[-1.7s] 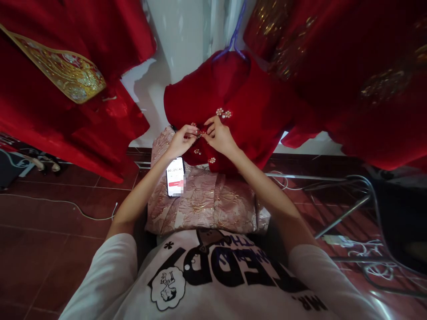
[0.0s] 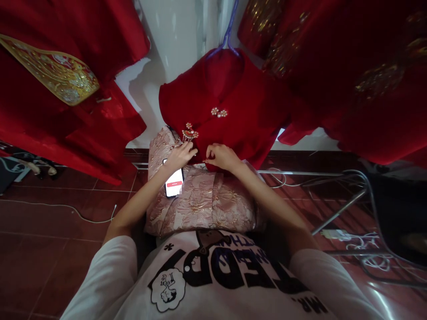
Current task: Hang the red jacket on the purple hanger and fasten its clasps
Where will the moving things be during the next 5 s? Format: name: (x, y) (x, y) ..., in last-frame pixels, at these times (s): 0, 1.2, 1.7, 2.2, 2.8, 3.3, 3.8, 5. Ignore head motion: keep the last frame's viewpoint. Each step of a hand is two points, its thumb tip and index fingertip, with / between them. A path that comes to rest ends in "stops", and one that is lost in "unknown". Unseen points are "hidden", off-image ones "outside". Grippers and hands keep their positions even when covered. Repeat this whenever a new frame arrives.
left hand: (190, 153)/(194, 154) (193, 156)/(196, 154) (194, 156)/(197, 154) (190, 154)/(195, 150) (197, 156)/(198, 153) (199, 154)/(200, 155) (196, 152)/(198, 157) (195, 128)/(195, 130)
right hand: (208, 161)/(208, 158) (201, 154)/(203, 151) (201, 154)/(200, 151) (202, 153)/(201, 153) (216, 136)/(216, 135) stops

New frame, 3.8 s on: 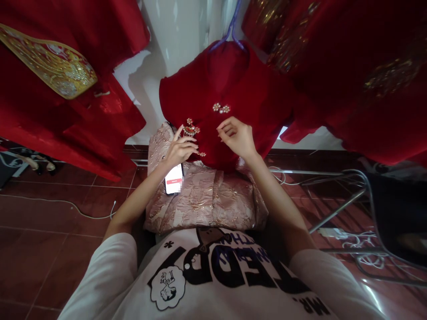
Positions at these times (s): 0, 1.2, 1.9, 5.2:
red jacket with jeweled clasps: (223, 105) (224, 104) (226, 105) (169, 124)
pink brocade dress: (207, 196) (207, 196) (207, 196) (209, 178)
left hand: (196, 149)/(199, 154) (196, 124)/(196, 126) (224, 108)/(230, 107) (168, 115)/(167, 122)
right hand: (219, 131)/(219, 130) (220, 132)/(220, 131) (222, 130)/(223, 129) (283, 117)/(285, 115)

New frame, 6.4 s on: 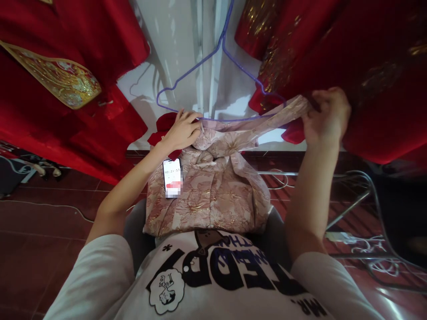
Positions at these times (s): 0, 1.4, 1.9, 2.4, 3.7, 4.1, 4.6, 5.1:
red jacket with jeweled clasps: (163, 130) (163, 130) (163, 130) hidden (177, 108) (175, 109) (182, 108) (207, 100)
purple hanger: (222, 76) (224, 75) (222, 73) (223, 72) (213, 66) stops
left hand: (198, 130)/(201, 133) (170, 122)/(166, 122) (172, 81)/(169, 82) unknown
right hand: (318, 97)/(322, 95) (269, 83)/(267, 82) (268, 87)/(265, 85) (265, 87)/(263, 86) (277, 99)/(269, 102) (218, 99)/(210, 103) (206, 116)/(207, 108) (258, 87)/(256, 76)

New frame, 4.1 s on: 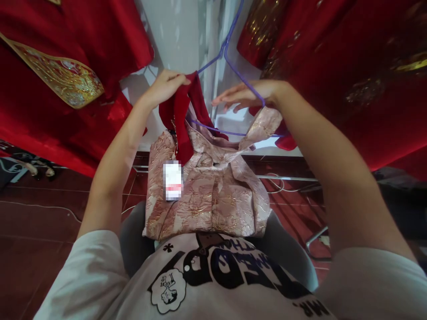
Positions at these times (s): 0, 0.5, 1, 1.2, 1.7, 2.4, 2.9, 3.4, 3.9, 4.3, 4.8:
red jacket with jeweled clasps: (182, 112) (189, 112) (213, 105) (217, 109) (221, 116) (222, 109) (219, 113) (220, 114) (222, 114) stops
right hand: (221, 104)/(214, 108) (209, 120)/(210, 113) (260, 94)/(258, 84) (289, 93)/(284, 85) (284, 103)/(285, 101) (253, 133)/(269, 119) (226, 119)/(232, 110) (219, 127)/(219, 117) (222, 125)/(220, 118) (219, 127)/(222, 118) (216, 128)/(222, 119)

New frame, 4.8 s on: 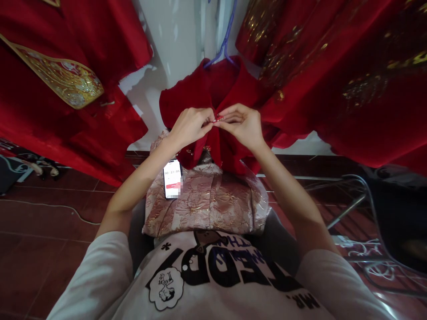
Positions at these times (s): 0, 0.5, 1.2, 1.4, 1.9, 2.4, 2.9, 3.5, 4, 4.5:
left hand: (209, 126)/(212, 124) (211, 124)/(209, 129) (215, 125)/(214, 119) (214, 125)/(213, 119) (213, 129)/(213, 121) (214, 124)/(215, 122) (215, 124)/(217, 124) (214, 124)/(218, 123) (208, 136)/(217, 126) (215, 137)/(222, 140)
right hand: (212, 126)/(219, 117) (211, 132)/(218, 112) (215, 127)/(218, 104) (216, 125)/(218, 105) (223, 123)/(224, 119) (218, 121)/(220, 117) (217, 124)/(223, 112) (215, 123)/(222, 106) (222, 141)/(231, 116) (225, 141)/(234, 132)

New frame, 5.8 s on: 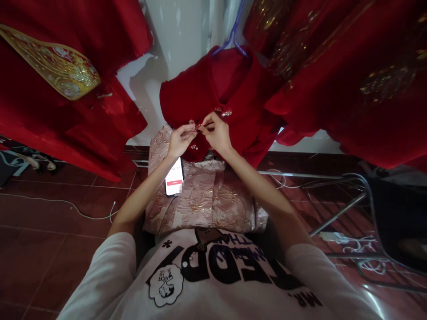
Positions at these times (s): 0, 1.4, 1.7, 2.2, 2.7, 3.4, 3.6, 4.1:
left hand: (194, 134)/(197, 127) (191, 149)/(193, 151) (190, 151)/(193, 149) (192, 152)/(193, 151) (190, 152)/(192, 151) (194, 153)/(194, 150) (195, 154)/(194, 152) (199, 147)/(195, 147)
right hand: (201, 128)/(202, 126) (209, 158)/(214, 154) (204, 157)/(209, 149) (199, 154)/(194, 153) (197, 156)/(192, 153) (211, 143)/(205, 142) (212, 142)/(206, 141) (214, 140)/(210, 139)

